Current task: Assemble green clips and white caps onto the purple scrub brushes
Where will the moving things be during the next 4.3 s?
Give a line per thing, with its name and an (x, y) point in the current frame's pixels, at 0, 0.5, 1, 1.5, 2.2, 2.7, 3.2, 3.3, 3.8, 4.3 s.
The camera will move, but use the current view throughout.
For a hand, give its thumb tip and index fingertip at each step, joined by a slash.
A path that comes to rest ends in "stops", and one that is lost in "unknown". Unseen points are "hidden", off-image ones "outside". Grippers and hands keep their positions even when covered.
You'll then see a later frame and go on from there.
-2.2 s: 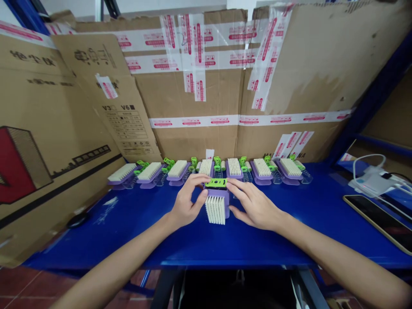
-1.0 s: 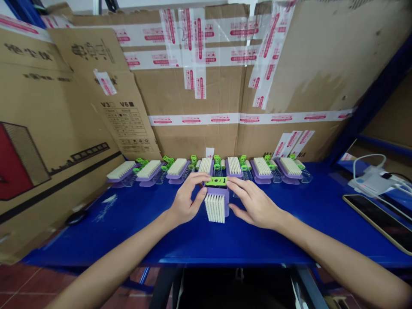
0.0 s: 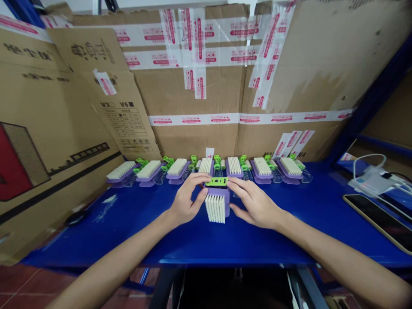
left hand: (205, 188)/(211, 181) (205, 188)/(211, 181) (205, 188)/(211, 181) (205, 188)/(210, 183) (204, 189)/(211, 185) (206, 191)/(211, 184) (206, 191)/(211, 185) (205, 191)/(211, 185) (206, 191)/(210, 186) (206, 191)/(206, 190)

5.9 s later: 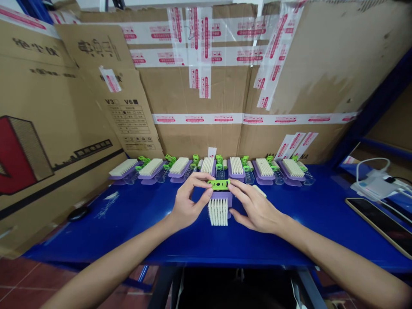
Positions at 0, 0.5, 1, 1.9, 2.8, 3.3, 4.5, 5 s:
left hand: (210, 189)/(209, 188) (210, 190)/(210, 188) (210, 189)/(211, 186) (210, 187)/(212, 185) (211, 190)/(214, 186) (211, 189)/(214, 188) (212, 198)/(219, 188) (217, 205)/(220, 189)

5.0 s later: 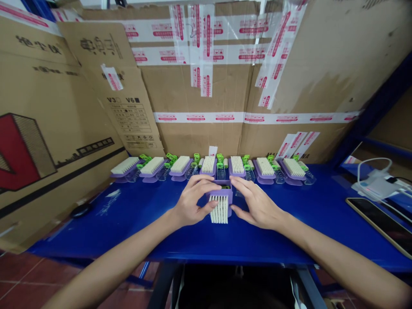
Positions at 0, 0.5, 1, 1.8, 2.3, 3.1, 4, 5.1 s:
purple scrub brush with white bristles: (220, 203) (220, 202) (220, 201) (219, 199) (220, 198) stops
green plastic clip: (223, 187) (223, 187) (223, 185) (220, 184) stops
left hand: (218, 203)/(221, 187) (217, 204)/(221, 179) (222, 206)/(220, 181) (226, 218)/(223, 187) (225, 206)/(222, 185) (225, 207)/(222, 184) (226, 212)/(218, 182) (223, 216)/(219, 179)
right hand: (233, 205)/(233, 179) (245, 184)/(243, 167) (242, 186)/(239, 170) (240, 195)/(236, 179) (256, 176)/(252, 173) (237, 192)/(240, 186) (238, 197)/(237, 185) (239, 198)/(237, 186)

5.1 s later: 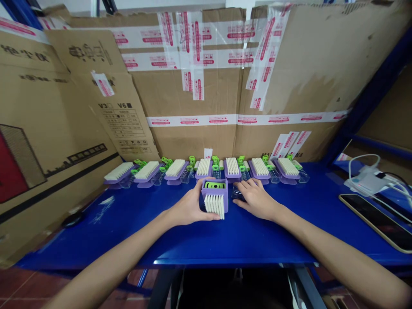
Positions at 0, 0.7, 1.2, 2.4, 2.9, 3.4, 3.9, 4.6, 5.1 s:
clear plastic cap: (238, 193) (238, 193) (238, 193) (238, 193) (238, 191) (239, 180) (245, 177) (240, 178) (240, 179)
left hand: (219, 218)/(214, 181) (217, 213)/(212, 181) (217, 212)/(215, 183) (216, 206)/(218, 179) (215, 203)/(217, 180) (216, 205)/(217, 181) (219, 214)/(217, 184) (222, 210)/(215, 179) (222, 208)/(216, 180)
right hand: (234, 199)/(233, 188) (235, 199)/(233, 188) (235, 199)/(232, 187) (235, 198)/(233, 187) (236, 196)/(233, 187) (238, 185)/(235, 172) (241, 182)/(246, 159) (239, 185)/(242, 162) (239, 185)/(241, 163)

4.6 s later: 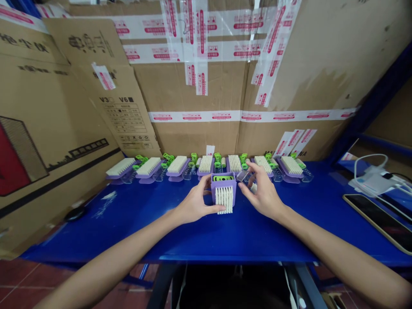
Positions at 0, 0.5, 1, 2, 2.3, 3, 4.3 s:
left hand: (225, 208)/(218, 176) (224, 206)/(219, 177) (223, 206)/(219, 176) (218, 204)/(221, 173) (221, 208)/(220, 176) (221, 206)/(219, 177) (220, 201)/(221, 178)
right hand: (242, 183)/(245, 160) (242, 183)/(245, 161) (242, 183)/(245, 161) (242, 182)/(241, 167) (242, 182)/(241, 168) (242, 184)/(239, 168) (242, 184)/(242, 165)

